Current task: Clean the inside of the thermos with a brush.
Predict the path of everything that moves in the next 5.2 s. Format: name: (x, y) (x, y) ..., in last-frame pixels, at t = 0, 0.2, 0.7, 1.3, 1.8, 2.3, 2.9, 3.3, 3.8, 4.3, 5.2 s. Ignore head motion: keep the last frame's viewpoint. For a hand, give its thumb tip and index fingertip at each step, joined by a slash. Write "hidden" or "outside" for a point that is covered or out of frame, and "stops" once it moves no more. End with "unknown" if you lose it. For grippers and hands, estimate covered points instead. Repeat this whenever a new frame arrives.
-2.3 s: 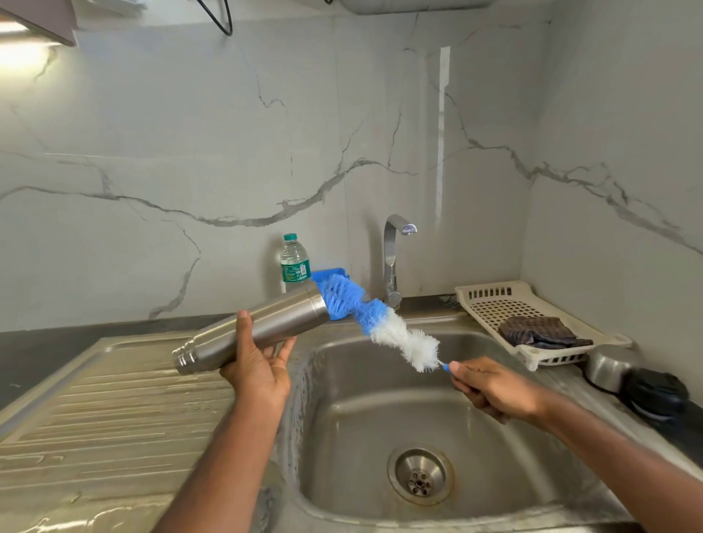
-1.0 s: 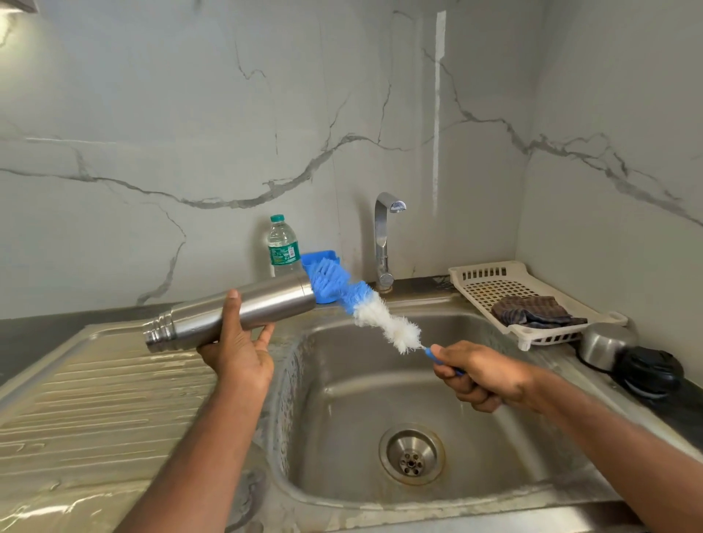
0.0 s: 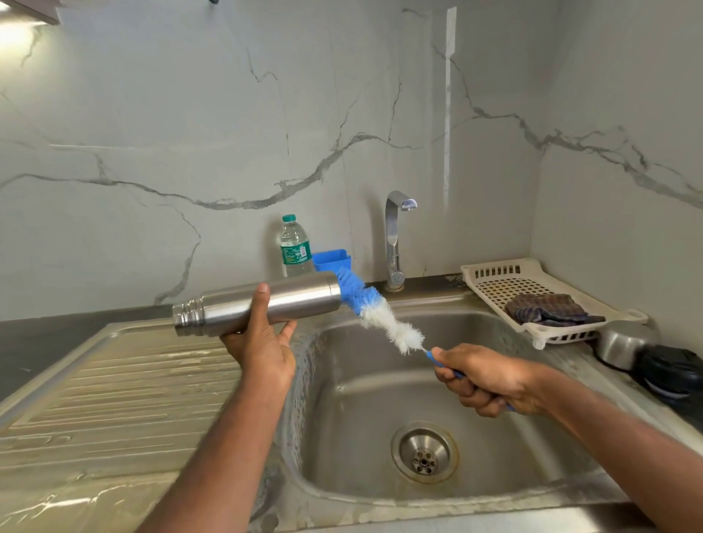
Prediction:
stainless steel thermos: (259, 304) (254, 306) (242, 305) (319, 319) (337, 340) (335, 342) (261, 304) (253, 299) (261, 297) (265, 296) (98, 351)
blue and white bottle brush: (384, 319) (385, 308) (386, 306) (376, 299) (381, 290) (394, 285) (410, 307) (386, 315) (392, 323) (387, 322) (248, 338)
left hand: (267, 287)/(244, 303) (263, 289)/(243, 307) (253, 287)/(236, 307) (334, 308)/(301, 293) (349, 319)/(328, 306) (353, 325)/(328, 303) (264, 293)/(241, 298) (269, 287)/(232, 292) (278, 284)/(240, 288) (285, 289)/(246, 287) (152, 325)/(88, 304)
right hand: (433, 345)/(454, 373) (436, 340)/(456, 367) (440, 338)/(462, 365) (430, 328)/(458, 360) (438, 324)/(474, 347) (460, 315)/(487, 339) (472, 330)/(504, 354) (441, 343)/(465, 367) (443, 347)/(468, 371) (440, 346)/(463, 370) (309, 366)/(321, 381)

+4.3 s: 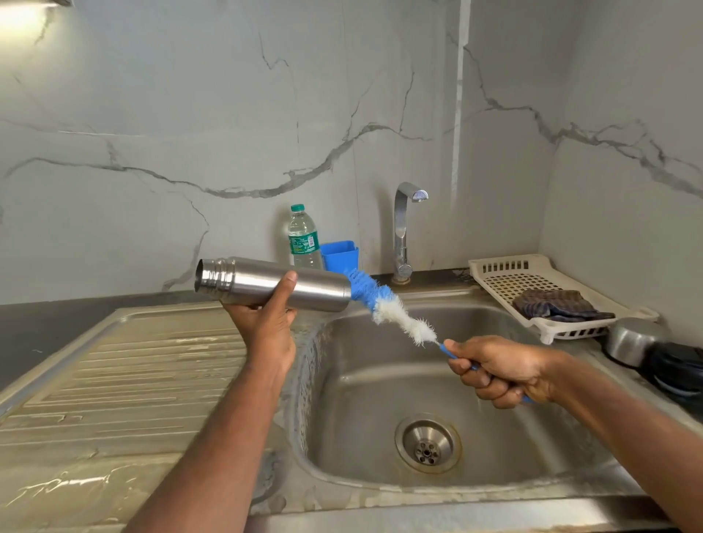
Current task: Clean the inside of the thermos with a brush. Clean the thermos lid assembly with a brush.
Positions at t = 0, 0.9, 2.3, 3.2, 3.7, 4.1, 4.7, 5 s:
stainless steel thermos: (275, 284) (128, 325) outside (37, 402) (73, 422) stops
blue and white bottle brush: (395, 313) (257, 325) (202, 343) (205, 338) (401, 302) (657, 266) (688, 276) (634, 253)
black thermos stopper lid: (677, 367) (677, 367) (677, 367) (677, 367) (677, 367) (677, 367) (676, 367) (551, 310)
left hand: (294, 277)/(256, 275) (165, 308)/(102, 286) outside/(46, 373) (4, 467)/(120, 427) (355, 375)/(352, 369) (634, 394)/(620, 368) outside/(684, 340) (580, 325)/(556, 290)
right hand: (448, 338)/(471, 362) (317, 354)/(329, 369) (264, 370)/(275, 381) (270, 369)/(282, 378) (467, 348)/(479, 373) outside outside (699, 328)/outside

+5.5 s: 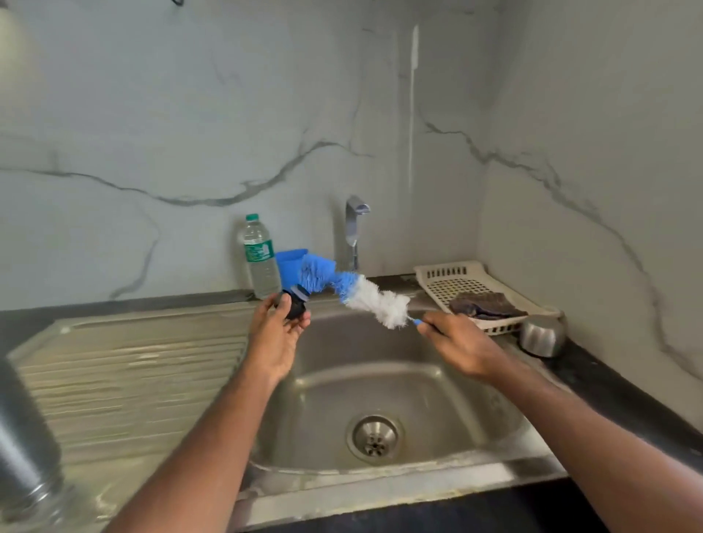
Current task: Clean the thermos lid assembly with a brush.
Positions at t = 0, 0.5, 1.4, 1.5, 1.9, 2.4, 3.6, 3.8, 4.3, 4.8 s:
blue and white bottle brush: (365, 295) (345, 301) (344, 310) (343, 312) (344, 305) (351, 312) (348, 304) (342, 308) (349, 309) (344, 305)
black thermos stopper lid: (292, 302) (279, 303) (264, 309) (269, 312) (284, 314) (268, 314) (278, 308) (291, 316) (273, 310) (291, 314)
left hand: (288, 300)/(292, 298) (271, 297)/(278, 295) (280, 311)/(263, 309) (293, 317)/(269, 309) (303, 326)/(280, 306) (289, 325)/(266, 305) (265, 297)/(288, 309) (275, 304)/(298, 316) (259, 298)/(284, 309) (278, 301)/(298, 316)
right hand: (419, 323)/(435, 341) (399, 332)/(418, 347) (400, 334)/(420, 350) (399, 336)/(419, 350) (398, 333)/(416, 349) (408, 336)/(427, 351) (404, 331)/(417, 343) stops

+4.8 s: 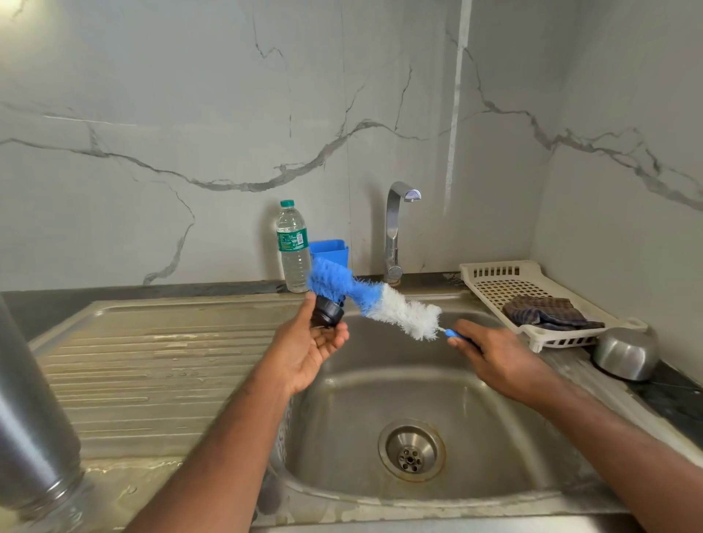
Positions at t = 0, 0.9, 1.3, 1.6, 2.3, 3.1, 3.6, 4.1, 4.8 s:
blue and white bottle brush: (386, 303) (400, 304) (390, 312) (393, 293) (394, 309) (383, 308) (385, 305) (396, 301) (385, 305)
black thermos stopper lid: (326, 310) (315, 304) (303, 305) (316, 308) (314, 305) (328, 310) (319, 305) (321, 297) (319, 307)
left hand: (314, 295)/(334, 312) (316, 297)/(314, 304) (326, 309)/(300, 300) (334, 322)/(309, 303) (331, 317)/(307, 300) (347, 318)/(323, 304) (339, 309)/(315, 300) (325, 306)/(314, 291) (304, 290)/(334, 312)
right hand: (452, 339)/(468, 354) (463, 340)/(481, 352) (455, 344)/(473, 360) (454, 334)/(473, 355) (455, 347)/(473, 370) (446, 345)/(464, 361) (450, 342)/(466, 357) (459, 341)/(480, 358) (451, 343)/(469, 356)

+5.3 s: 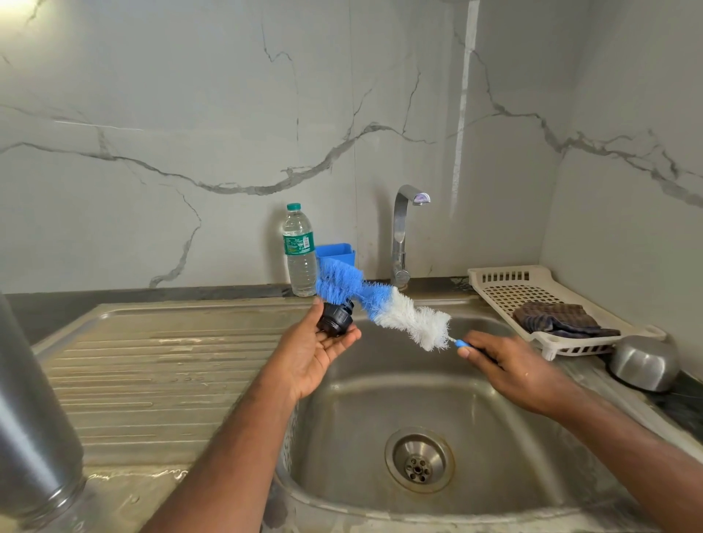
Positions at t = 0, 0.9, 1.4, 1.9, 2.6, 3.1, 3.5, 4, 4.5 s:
black thermos stopper lid: (335, 316) (338, 316) (328, 311) (332, 311) (331, 308) (319, 296) (321, 296) (328, 315) (311, 312)
left hand: (324, 302)/(341, 315) (326, 299)/(338, 312) (319, 299)/(328, 305) (338, 309)/(330, 299) (332, 304)/(334, 300) (312, 290)/(325, 292) (308, 289)/(326, 296) (313, 302)/(343, 315) (301, 301)/(332, 309)

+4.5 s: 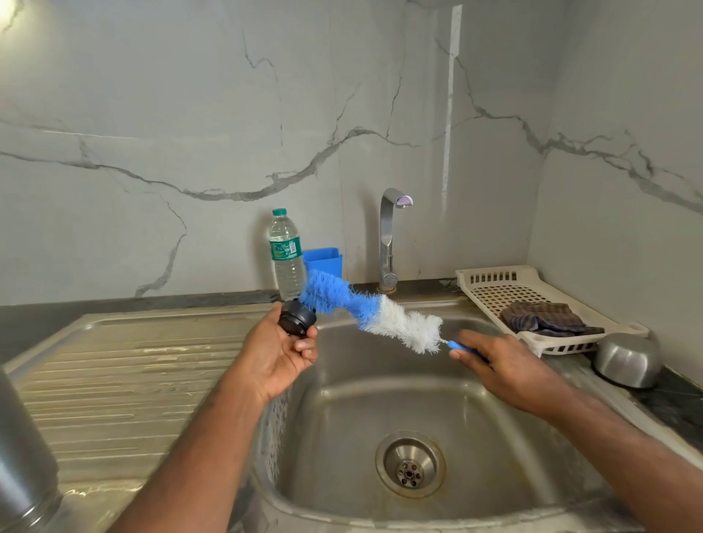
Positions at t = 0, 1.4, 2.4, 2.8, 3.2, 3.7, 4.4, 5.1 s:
black thermos stopper lid: (297, 318) (317, 314) (308, 310) (319, 318) (326, 315) (306, 311) (314, 314) (312, 314)
left hand: (286, 306)/(318, 314) (334, 324)/(318, 307) (326, 315)/(303, 299) (340, 320)/(313, 309) (347, 321)/(316, 304) (329, 312)/(301, 305) (335, 321)/(307, 310) (335, 319)/(305, 306)

